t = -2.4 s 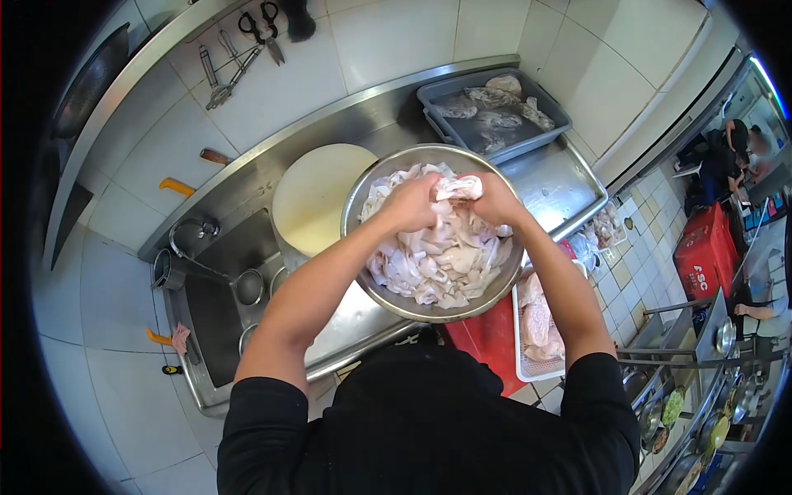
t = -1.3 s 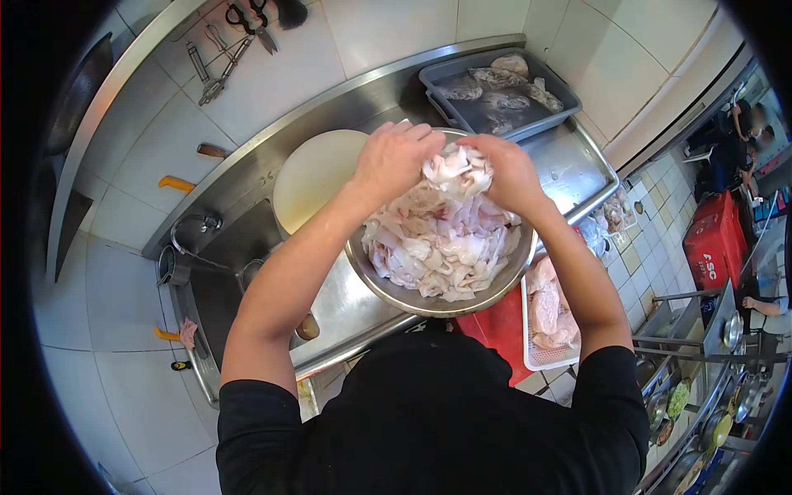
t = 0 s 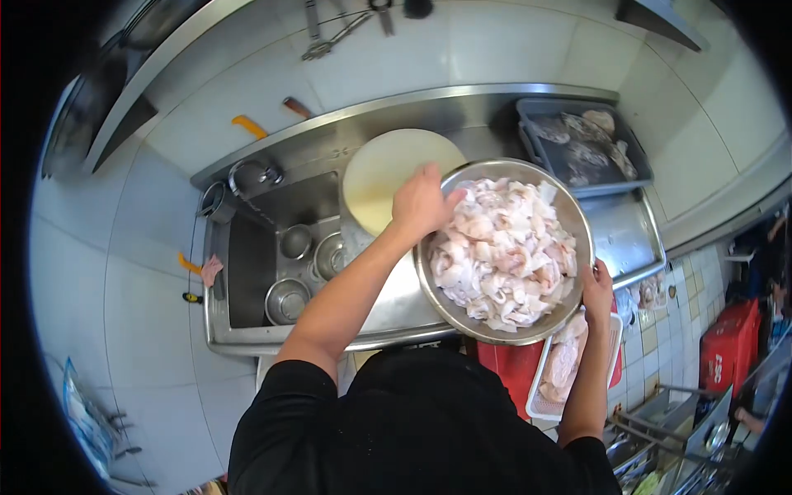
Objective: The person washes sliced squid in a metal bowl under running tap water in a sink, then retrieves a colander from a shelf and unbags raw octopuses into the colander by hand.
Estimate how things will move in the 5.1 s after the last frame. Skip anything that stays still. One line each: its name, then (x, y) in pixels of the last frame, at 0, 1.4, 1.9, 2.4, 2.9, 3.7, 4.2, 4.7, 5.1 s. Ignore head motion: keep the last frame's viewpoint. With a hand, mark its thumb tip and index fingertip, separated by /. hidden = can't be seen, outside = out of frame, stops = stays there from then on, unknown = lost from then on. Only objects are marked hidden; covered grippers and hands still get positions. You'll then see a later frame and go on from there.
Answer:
large round metal bowl: (504, 251) (311, 271) (336, 271) (324, 268) stops
pile of sliced squid: (504, 254) (320, 273) (341, 274) (328, 270) stops
left hand: (465, 191)/(444, 182) (266, 282)/(266, 280) (293, 281)/(293, 280) (273, 250)/(269, 245) (276, 173)/(280, 175) (285, 212)/(291, 219) (295, 230)/(304, 229) (305, 245)/(309, 245) (294, 232)/(300, 231)
right hand: (583, 266)/(587, 258) (339, 239)/(345, 229) (357, 235)/(361, 234) (343, 235)/(348, 231) (342, 254)/(341, 249) (353, 255)/(354, 253) stops

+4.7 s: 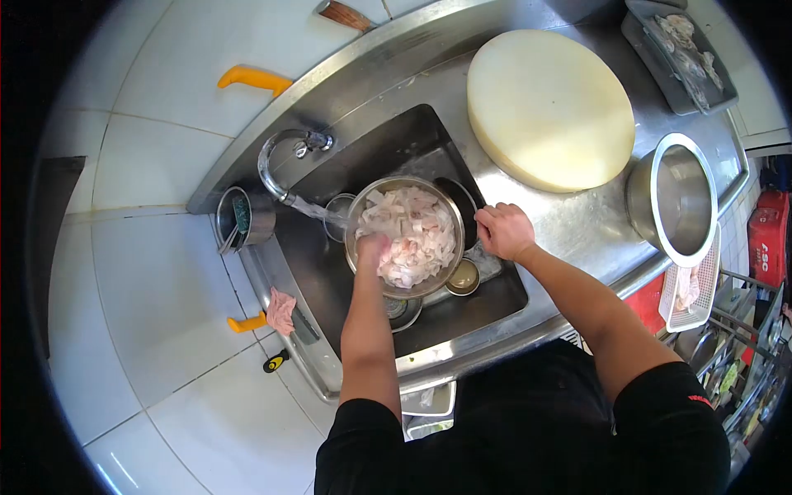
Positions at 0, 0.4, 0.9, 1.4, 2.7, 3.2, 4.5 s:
left hand: (379, 220)/(384, 217) (357, 209)/(366, 206) (355, 204)/(365, 202) (416, 242)/(413, 223) (408, 252)/(399, 241) (422, 272)/(399, 247) (432, 246)/(410, 225)

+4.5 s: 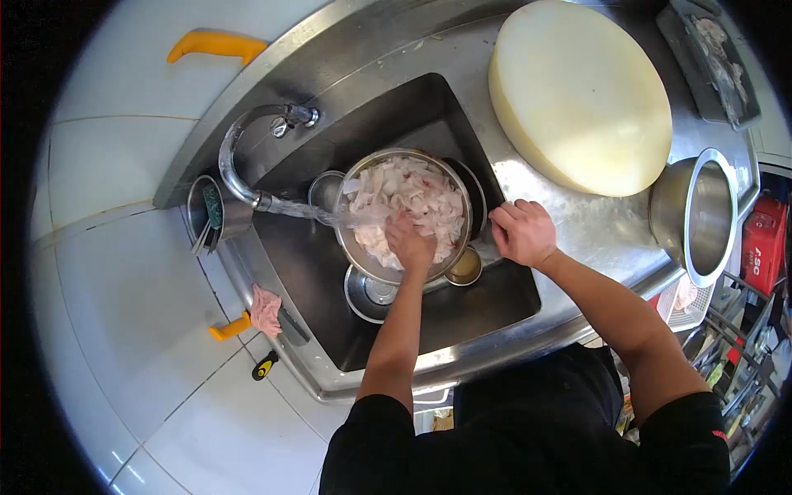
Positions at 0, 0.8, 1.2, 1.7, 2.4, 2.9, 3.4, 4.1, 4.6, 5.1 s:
left hand: (432, 235)/(408, 211) (418, 229)/(391, 215) (399, 205)/(376, 180) (382, 210)/(363, 206) (395, 209)/(384, 202) (402, 222)/(375, 214) (426, 254)/(415, 228) (383, 207)/(376, 210) (398, 218)/(372, 226) (404, 229)/(392, 220)

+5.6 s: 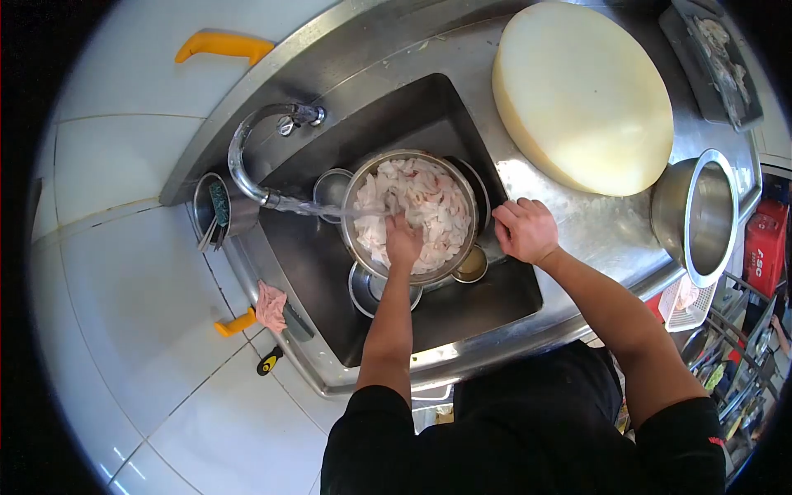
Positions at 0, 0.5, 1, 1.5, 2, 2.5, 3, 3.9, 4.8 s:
left hand: (414, 224)/(398, 208) (410, 217)/(411, 212) (408, 222)/(393, 206) (413, 233)/(402, 218) (412, 222)/(399, 210) (406, 224)/(386, 218) (427, 240)/(407, 214) (402, 219)/(385, 214) (415, 226)/(380, 224)

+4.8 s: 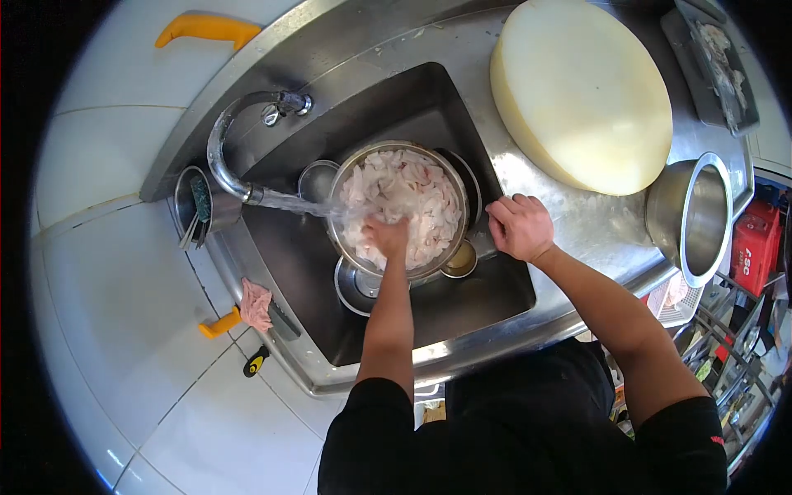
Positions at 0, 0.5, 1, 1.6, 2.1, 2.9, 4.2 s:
left hand: (404, 220)/(368, 218) (390, 218)/(379, 220) (396, 225)/(393, 215) (402, 221)/(379, 214) (381, 206)/(364, 206) (400, 204)/(398, 194) (417, 210)/(399, 189)

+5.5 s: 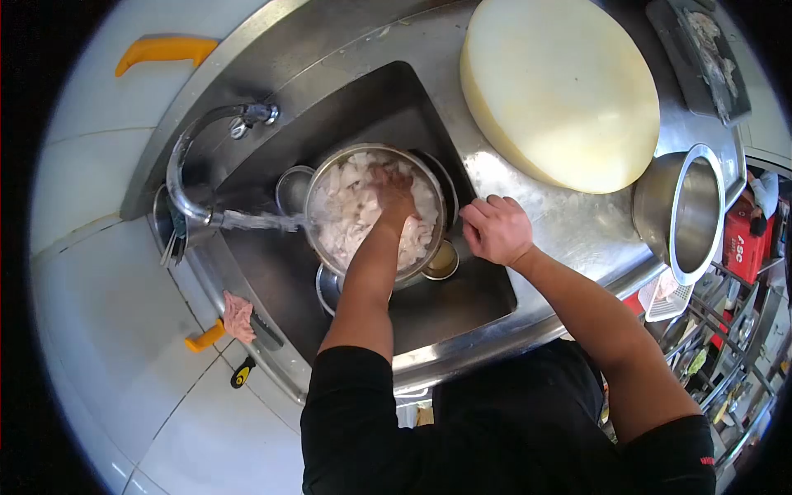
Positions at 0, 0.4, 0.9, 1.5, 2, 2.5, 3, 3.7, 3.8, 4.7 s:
left hand: (413, 214)/(408, 174) (404, 190)/(400, 186) (418, 258)/(410, 215) (396, 204)/(395, 202) (419, 229)/(420, 209) (385, 218)/(379, 204) (393, 220)/(383, 205) (335, 209)/(343, 203) (323, 198)/(333, 193) (215, 131)/(248, 129)

